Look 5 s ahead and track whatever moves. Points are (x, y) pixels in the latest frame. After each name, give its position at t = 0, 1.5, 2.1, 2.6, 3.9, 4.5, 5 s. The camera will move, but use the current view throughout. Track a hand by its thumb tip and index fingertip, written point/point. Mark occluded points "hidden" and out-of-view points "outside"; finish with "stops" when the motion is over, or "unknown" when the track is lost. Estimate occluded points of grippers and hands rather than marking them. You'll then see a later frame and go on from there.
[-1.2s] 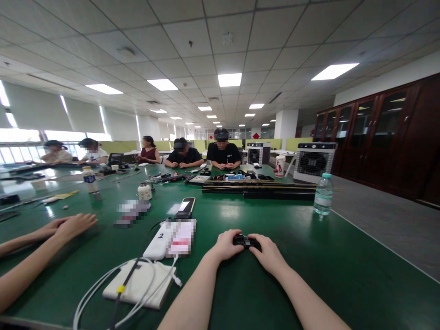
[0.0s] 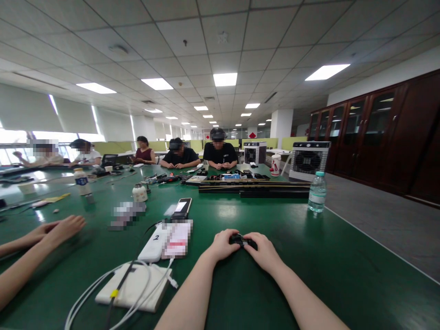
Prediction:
right hand: (247, 245)/(243, 239) (247, 246)/(243, 241) (247, 242)/(243, 239) (252, 234)/(249, 227) (258, 228)/(260, 229) (253, 234)/(251, 231) (246, 242)/(242, 237)

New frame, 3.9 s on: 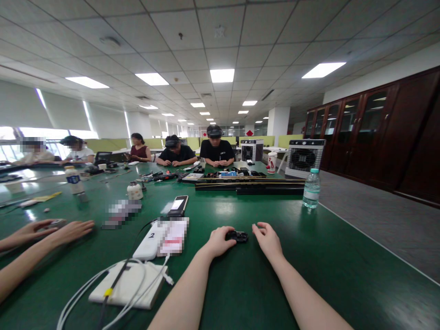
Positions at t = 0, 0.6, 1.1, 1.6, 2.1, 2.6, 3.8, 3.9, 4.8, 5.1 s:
right hand: (254, 224)/(256, 225) (249, 230)/(247, 227) (242, 238)/(238, 233) stops

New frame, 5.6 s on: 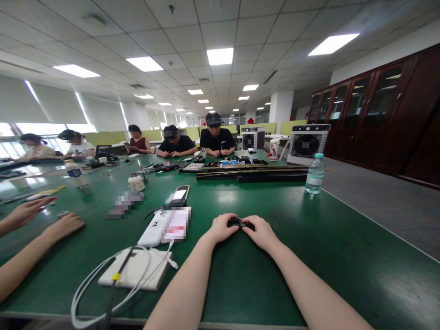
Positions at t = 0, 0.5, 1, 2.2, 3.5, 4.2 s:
right hand: (244, 228)/(241, 223) (246, 222)/(243, 218) (251, 216)/(250, 211) (258, 211)/(257, 211) (248, 217)/(247, 212) (244, 227)/(240, 224)

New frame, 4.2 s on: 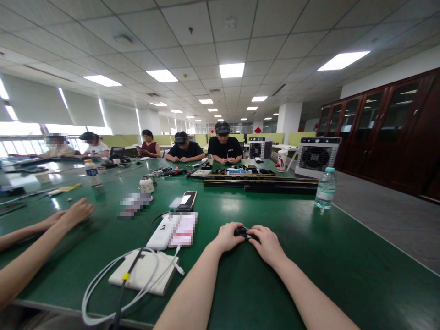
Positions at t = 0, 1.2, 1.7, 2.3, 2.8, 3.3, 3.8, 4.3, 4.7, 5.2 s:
right hand: (251, 239)/(246, 234) (251, 239)/(247, 235) (251, 239)/(248, 235) (251, 239)/(248, 234) (251, 239)/(248, 234) (251, 239)/(248, 234) (251, 239)/(248, 235) (251, 236)/(248, 233) (255, 229)/(254, 225) (263, 222)/(263, 220)

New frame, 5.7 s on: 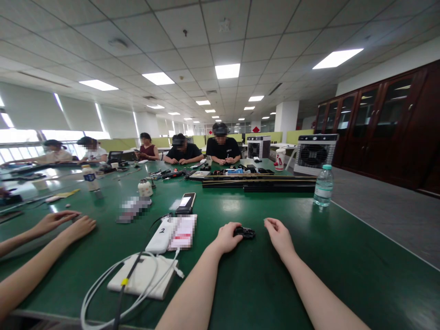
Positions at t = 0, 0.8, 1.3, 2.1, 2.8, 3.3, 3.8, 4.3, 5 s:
right hand: (265, 220)/(265, 220) (269, 221)/(267, 219) (268, 220)/(267, 218) (262, 222)/(263, 220) (253, 232)/(249, 227) (251, 235)/(247, 230) (250, 238)/(246, 235) stops

